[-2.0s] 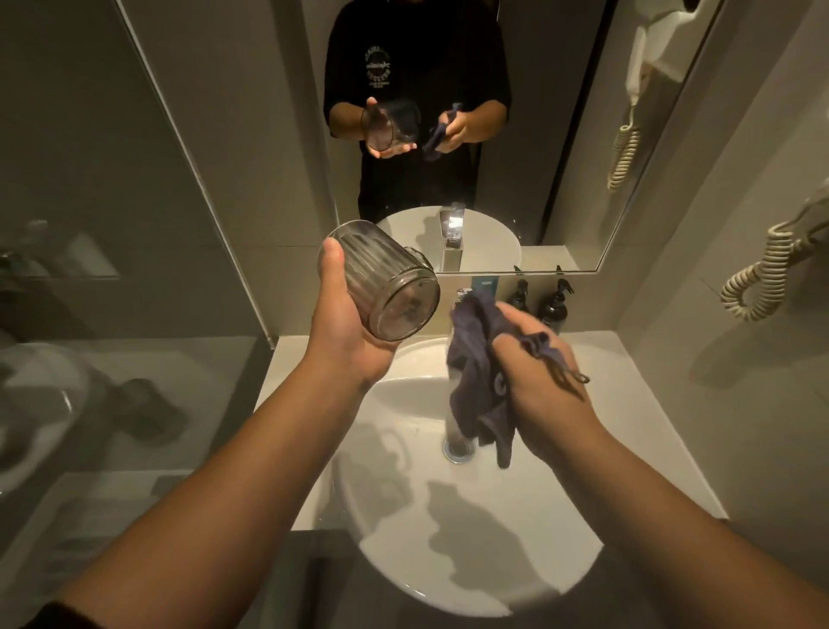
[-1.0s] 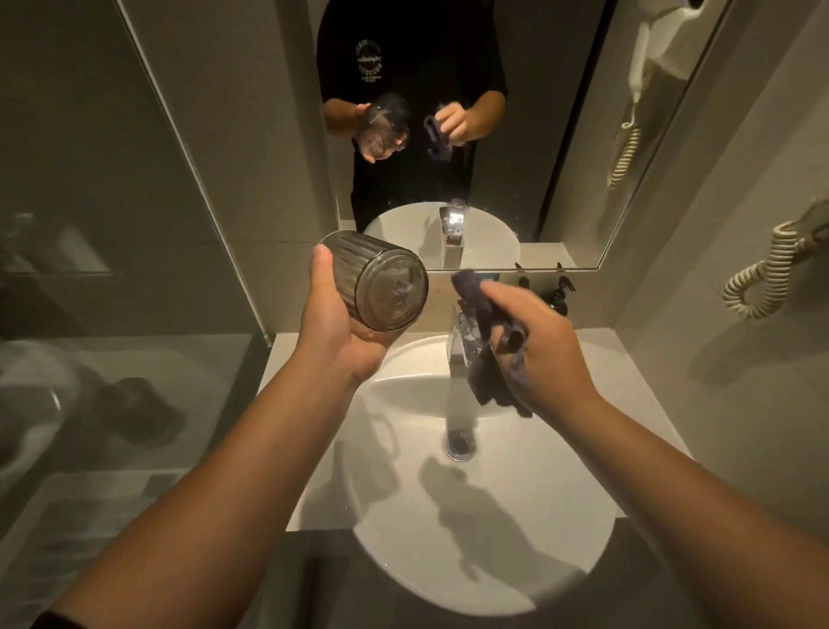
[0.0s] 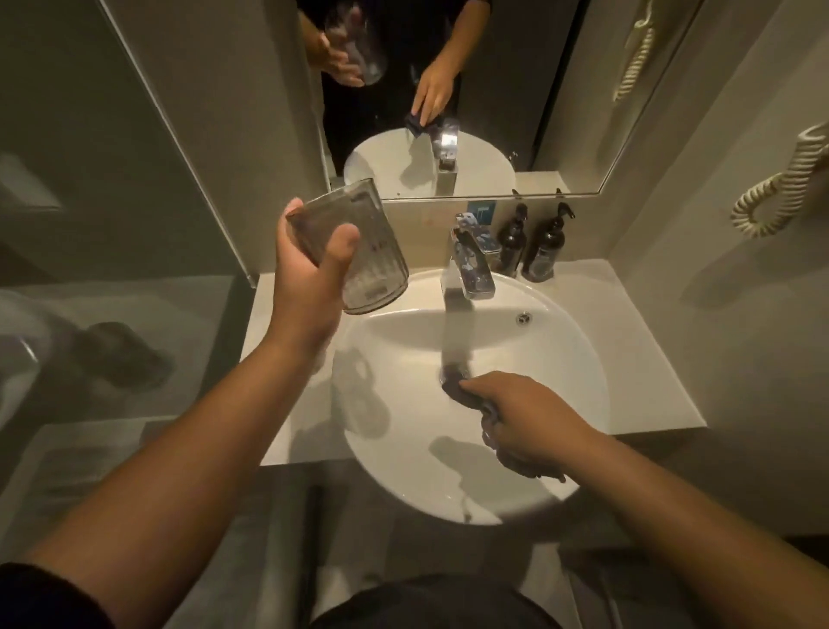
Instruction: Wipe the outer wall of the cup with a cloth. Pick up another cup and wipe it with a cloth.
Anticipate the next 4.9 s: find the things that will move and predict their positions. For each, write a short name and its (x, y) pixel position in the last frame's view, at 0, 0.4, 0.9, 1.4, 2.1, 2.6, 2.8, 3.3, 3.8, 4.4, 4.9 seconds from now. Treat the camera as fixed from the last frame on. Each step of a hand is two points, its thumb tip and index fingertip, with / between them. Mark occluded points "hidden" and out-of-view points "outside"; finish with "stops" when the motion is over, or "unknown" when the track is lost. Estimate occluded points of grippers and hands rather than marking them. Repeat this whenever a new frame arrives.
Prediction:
clear glass mug with handle: (352, 246) (385, 379) (410, 508) (428, 575) (285, 235) (301, 269) (305, 272) stops
ribbed smoky glass cup: hidden (297, 342) (297, 342) (297, 342) (297, 342) (297, 342) (297, 342) (297, 342) (298, 341) (323, 319) (412, 403)
dark purple cloth: (490, 418) (489, 469) (488, 500) (502, 502) stops
left hand: (352, 225)/(313, 205) (407, 394)/(359, 326) (440, 527)/(377, 447) outside/(373, 509) (302, 264)/(255, 214) (311, 285)/(285, 251) (313, 289)/(291, 258) (288, 274)/(249, 262) (304, 360)/(269, 326) (334, 349)/(303, 296) (441, 431)/(391, 378)
right hand: (490, 408)/(473, 396) (492, 507)/(484, 468) (508, 583)/(483, 479) outside/(449, 509) (296, 264)/(306, 217) (299, 285)/(309, 252) (310, 286)/(314, 252) (326, 287)/(333, 251) (315, 347)/(311, 314) (339, 334)/(334, 292) (511, 480)/(510, 445)

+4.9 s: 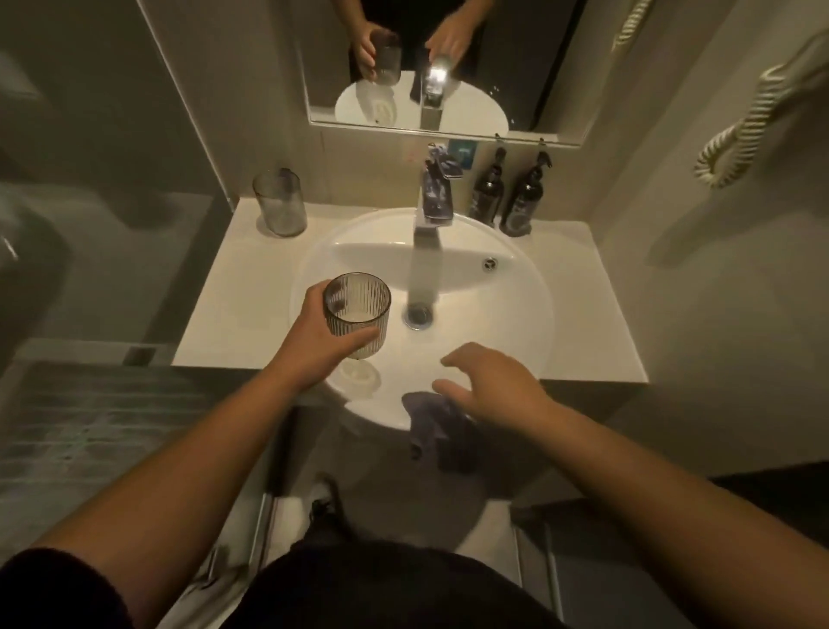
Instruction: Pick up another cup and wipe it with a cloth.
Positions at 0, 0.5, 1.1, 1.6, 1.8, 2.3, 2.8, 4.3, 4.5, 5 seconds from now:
ribbed smoky glass cup: (358, 313) (355, 356) (369, 291) (369, 256) (368, 235) (405, 201) (429, 158) (431, 141) (423, 130) (418, 155)
dark purple cloth: (440, 428) (426, 414) (416, 265) (401, 293) (393, 271) (414, 236) (444, 201) (442, 191) (437, 181) (440, 206)
left hand: (377, 336)/(339, 285) (382, 383)/(335, 321) (378, 316)/(366, 246) (369, 277)/(390, 213) (350, 176)/(365, 169) (377, 131)/(398, 141) (386, 65)/(432, 91) (371, 38)/(411, 60) (373, 28)/(414, 38) (391, 59)/(420, 92)
right hand: (433, 382)/(442, 358) (440, 443)/(426, 396) (416, 276)/(388, 236) (373, 300)/(362, 279) (388, 276)/(378, 259) (391, 248)/(379, 219) (441, 214)/(429, 192) (391, 194)/(386, 137) (402, 180)/(392, 128) (410, 213)/(397, 200)

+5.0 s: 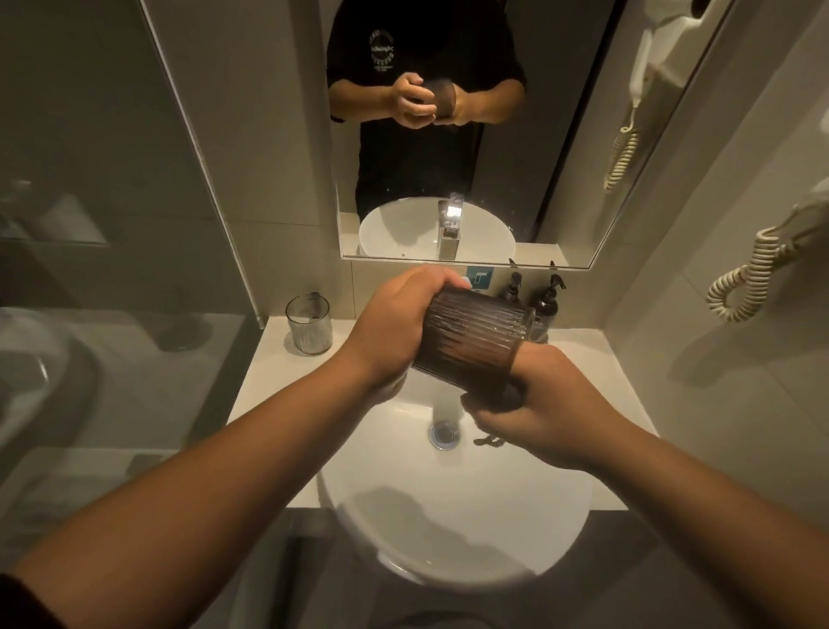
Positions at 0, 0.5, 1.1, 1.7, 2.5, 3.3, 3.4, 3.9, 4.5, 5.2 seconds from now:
ribbed smoky glass cup: (471, 340) (482, 322) (474, 324) (469, 330) (475, 321) (461, 341) (456, 342) (451, 330) (450, 329) (466, 311)
dark purple cloth: (484, 367) (497, 350) (485, 356) (481, 356) (527, 385) (507, 296) (490, 290) (469, 281) (479, 277) (521, 266)
left hand: (450, 270)/(475, 294) (453, 254)/(480, 267) (439, 259)/(468, 267) (456, 256)/(475, 291) (451, 297)/(466, 274) (445, 313)/(463, 312) (443, 294)/(478, 305) (421, 271)/(467, 284) (422, 268)/(468, 282) (427, 244)/(477, 268)
right hand: (470, 400)/(457, 387) (483, 379)/(471, 355) (462, 384)/(447, 357) (491, 383)/(469, 376) (500, 325)/(474, 307) (496, 318)/(503, 297) (493, 320)/(495, 293) (474, 322)/(487, 269) (473, 320)/(482, 265) (517, 292)/(529, 240)

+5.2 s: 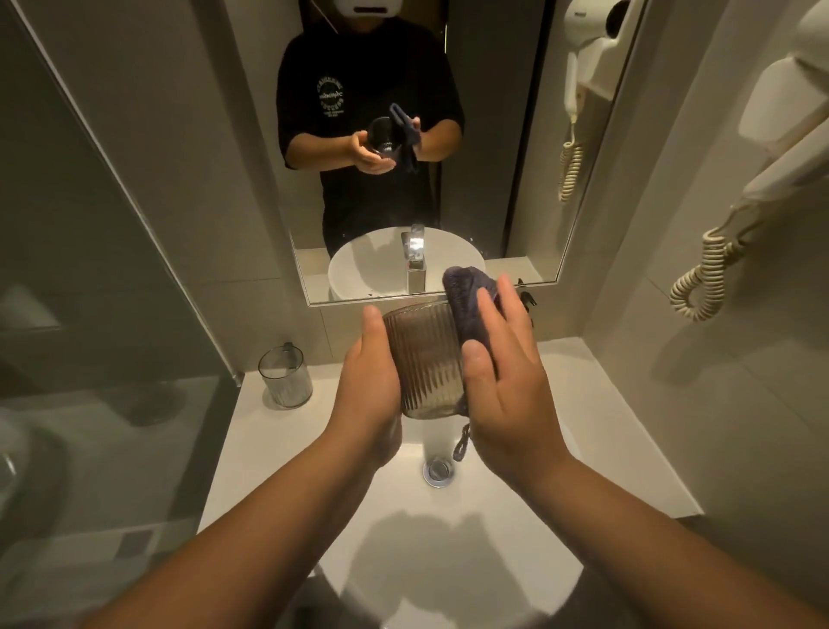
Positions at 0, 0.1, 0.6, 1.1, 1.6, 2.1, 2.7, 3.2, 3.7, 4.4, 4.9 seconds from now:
ribbed smoky glass cup: (426, 359) (427, 362) (427, 359) (422, 355) (425, 354) (420, 353) (433, 352) (436, 345) (440, 349) (398, 328) (376, 312)
dark purple cloth: (470, 311) (455, 308) (466, 350) (443, 308) (464, 336) (435, 310) (467, 320) (477, 342) (458, 306) (429, 326) (446, 359)
left hand: (375, 299)/(432, 313) (382, 296)/(439, 309) (376, 294)/(447, 327) (378, 283)/(439, 303) (383, 292)/(443, 328) (391, 286)/(440, 305) (389, 292)/(448, 312) (385, 289)/(456, 313) (423, 285)/(461, 307) (380, 283)/(425, 311) (331, 274)/(385, 293)
right hand: (469, 339)/(476, 282) (460, 346)/(467, 286) (477, 332)/(452, 294) (454, 345)/(461, 278) (475, 316)/(451, 284) (446, 349)/(449, 291) (471, 340)/(477, 283) (494, 327)/(487, 280) (475, 341)/(475, 286) (445, 369)/(440, 307) (478, 392)/(446, 362)

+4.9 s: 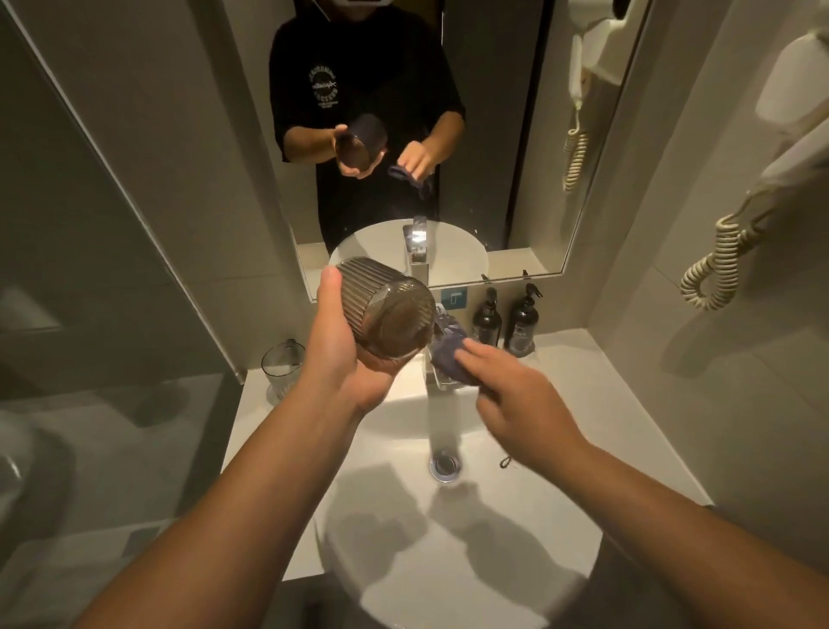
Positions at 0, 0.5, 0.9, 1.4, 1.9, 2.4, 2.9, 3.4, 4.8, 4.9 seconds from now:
ribbed smoky glass cup: (382, 307) (392, 317) (380, 343) (384, 472) (412, 606) (410, 585) (336, 371) (351, 338) (335, 341) (343, 340)
dark purple cloth: (453, 354) (407, 313) (419, 405) (489, 547) (480, 591) (517, 610) (517, 610) hidden hidden hidden
left hand: (336, 269)/(391, 287) (368, 273)/(426, 294) (349, 304)/(384, 322) (403, 467)/(358, 413) (441, 618)/(363, 533) (441, 619)/(354, 509) (344, 396)/(327, 349) (359, 356)/(346, 330) (307, 375)/(307, 377) (287, 373)/(278, 367)
right hand: (489, 387)/(455, 357) (443, 348)/(410, 311) (447, 445)/(413, 402) (502, 587)/(483, 544) outside/(478, 578) (420, 619)/(415, 509) (346, 395)/(347, 346) (358, 355)/(363, 328) (341, 358)/(338, 336) (323, 359)/(317, 337)

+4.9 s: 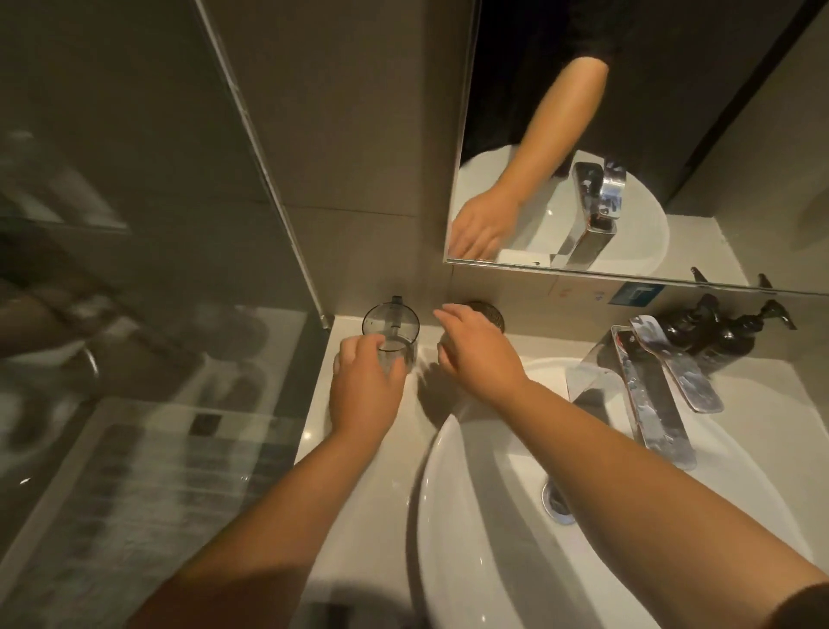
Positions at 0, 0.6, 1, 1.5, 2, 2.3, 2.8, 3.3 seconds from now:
clear glass mug with handle: (391, 332) (388, 343) (394, 344) (404, 334) (410, 326) stops
left hand: (396, 357)/(383, 343) (406, 359)/(359, 309) (391, 359)/(372, 307) (380, 342)/(397, 320) (379, 322)/(393, 305) (379, 319)/(393, 304) (376, 321)/(395, 305) (379, 318)/(389, 304)
right hand: (443, 346)/(437, 310) (423, 364)/(405, 337) (422, 346)/(413, 340) (401, 350)/(425, 320) (401, 337)/(424, 330) stops

